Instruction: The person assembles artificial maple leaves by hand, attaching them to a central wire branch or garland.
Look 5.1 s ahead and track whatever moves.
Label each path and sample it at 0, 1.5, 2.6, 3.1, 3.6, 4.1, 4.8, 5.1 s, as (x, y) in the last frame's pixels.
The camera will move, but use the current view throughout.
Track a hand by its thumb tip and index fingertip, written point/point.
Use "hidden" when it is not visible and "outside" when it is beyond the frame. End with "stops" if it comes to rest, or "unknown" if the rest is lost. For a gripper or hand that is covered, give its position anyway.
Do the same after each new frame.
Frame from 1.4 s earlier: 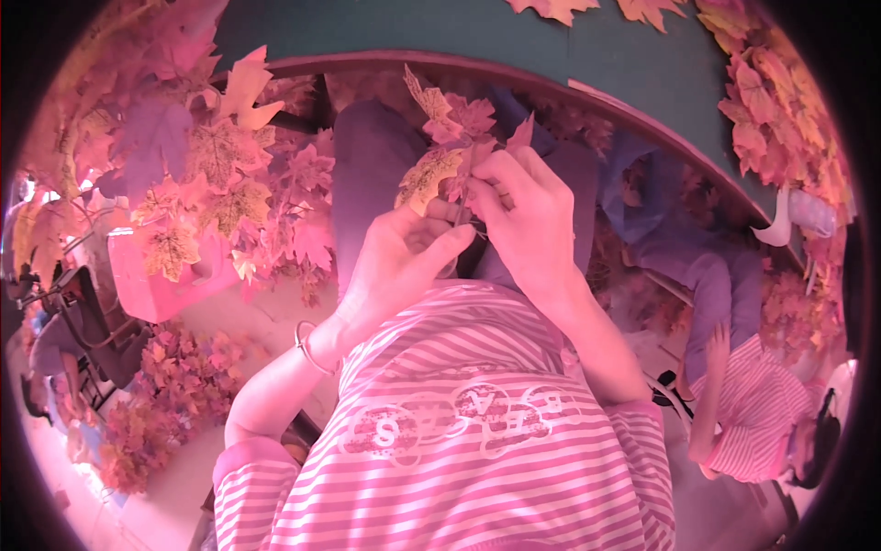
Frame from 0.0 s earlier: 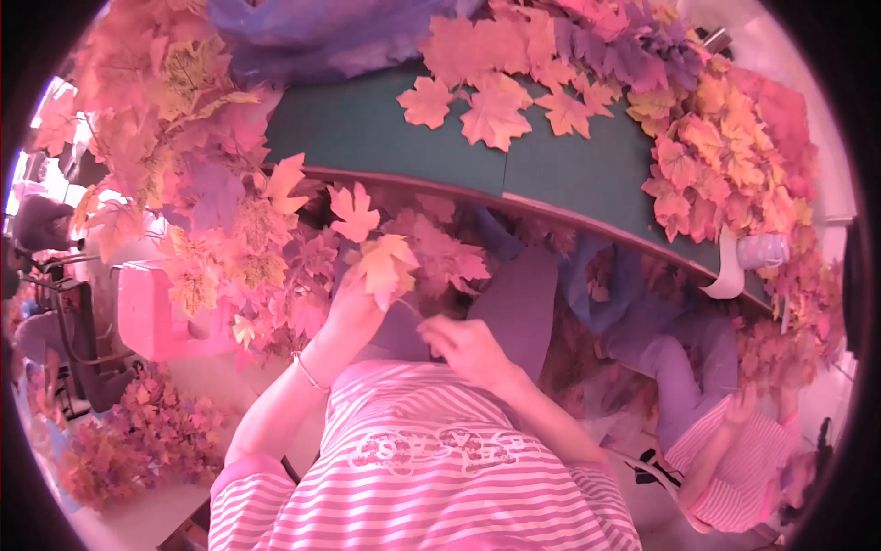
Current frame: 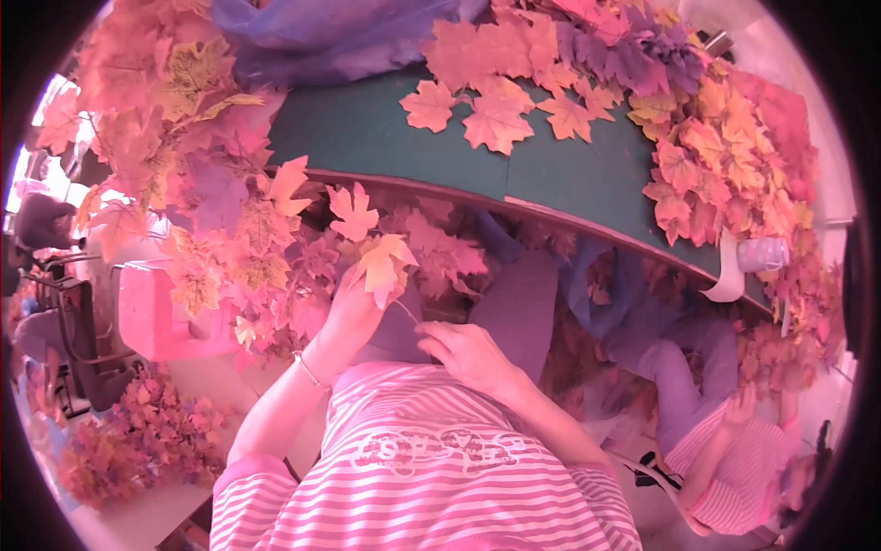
wire branch with maple leaves: (402, 256) (484, 289) (466, 253) (460, 256) (448, 255) (447, 256) (455, 254) (463, 255)
red maple leaf: hidden hidden (679, 206) (651, 185) (478, 340) (475, 349) (485, 351) (489, 323)
left hand: (389, 265)/(397, 246) (432, 347)/(435, 343) (452, 291)/(452, 295) (457, 289)/(460, 286) (462, 289)/(468, 284) (465, 295)/(468, 288) (476, 301)/(480, 299) (465, 295)/(480, 273)
right hand: (424, 343)/(424, 329) (441, 323)/(440, 314) (703, 153)/(708, 162) (662, 157)/(667, 162) (490, 310)/(486, 298) (488, 313)/(487, 303) (491, 306)/(493, 301) (490, 287)/(497, 272)

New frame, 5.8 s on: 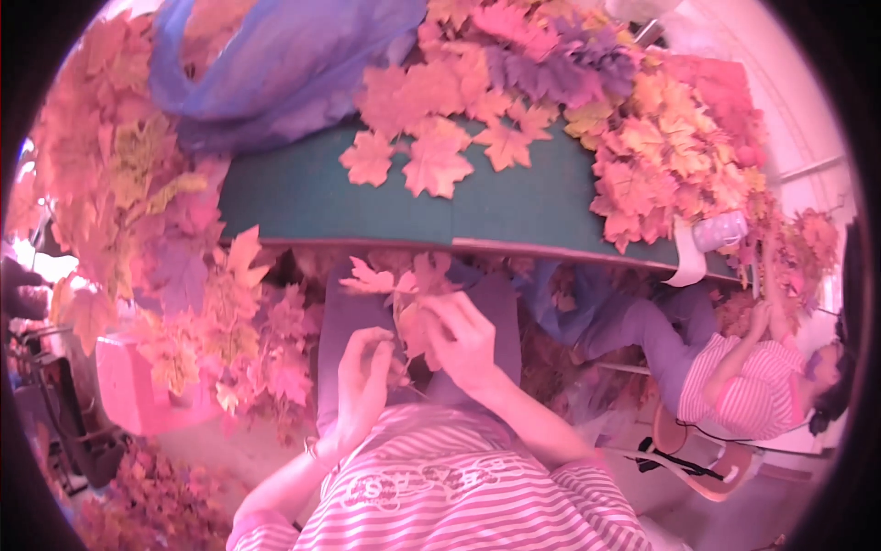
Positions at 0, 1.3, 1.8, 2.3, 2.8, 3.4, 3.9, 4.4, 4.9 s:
wire branch with maple leaves: (407, 296) (389, 288) (402, 299) (392, 300) (400, 292) (392, 305) (391, 302) (393, 300) (403, 301)
purple maple leaf: hidden hidden (509, 64) (528, 70) (367, 462) (429, 360) (434, 374) (431, 380) (433, 383)
left hand: (388, 345)/(392, 338) (366, 328)/(375, 327) (365, 320)/(375, 310) (364, 318)/(373, 307) (381, 313)/(392, 302) (380, 335)/(391, 334) (377, 341)/(391, 334) (380, 336)/(394, 328) (399, 340)/(410, 335)
right hand: (428, 314)/(427, 297) (410, 297)/(406, 282) (522, 49)/(523, 46) (540, 34)/(545, 37) (441, 420)/(452, 413) (404, 326)/(400, 323) (413, 338)/(408, 326) (416, 344)/(410, 332) (421, 343)/(421, 334)

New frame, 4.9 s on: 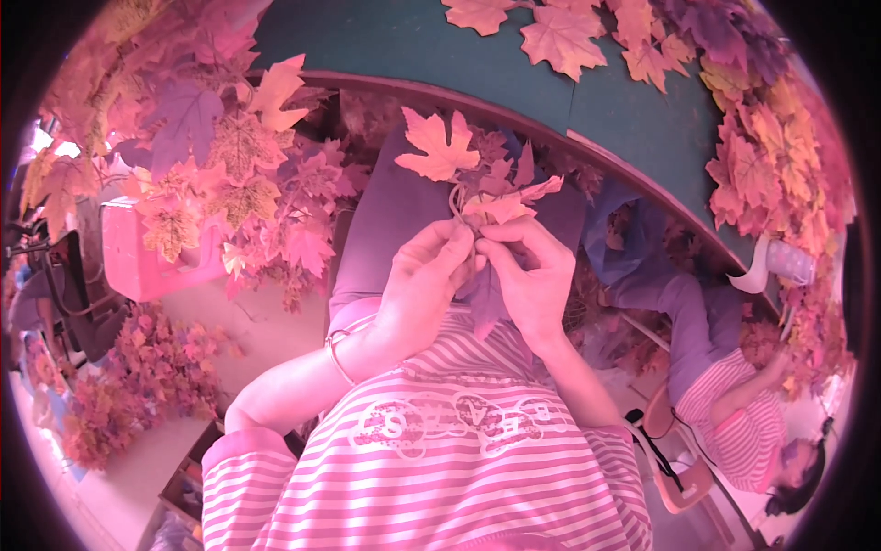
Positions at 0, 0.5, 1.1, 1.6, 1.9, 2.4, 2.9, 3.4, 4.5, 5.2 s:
wire branch with maple leaves: (475, 186) (489, 208) (489, 224) (483, 204) (473, 189) (502, 182) (496, 178) (491, 175) (484, 182) (472, 180)
purple maple leaf: (485, 296) (484, 329) (462, 279) (445, 243) (441, 230) (479, 220) (523, 211) (535, 210) hidden (491, 194)
orange-pink maple leaf: (674, 52) (674, 52) (674, 52) (676, 46) (671, 83) (478, 331) (503, 290) (502, 283) (518, 228) (521, 222)
left hand: (459, 233)/(473, 230) (471, 254)/(481, 257) (482, 267)/(491, 264) (433, 225)/(441, 215) (429, 211)/(431, 201) (483, 226)/(486, 217) (475, 211)/(491, 207) (488, 229)/(499, 225) (476, 239)/(475, 191) (495, 235)/(468, 179)
right hand: (483, 243)/(486, 232) (493, 270)/(498, 262) (499, 274)/(505, 263) (681, 65)/(683, 52) (670, 56)/(671, 58) (461, 283)/(475, 266) (509, 247)/(515, 238) (507, 247)/(514, 238) unknown

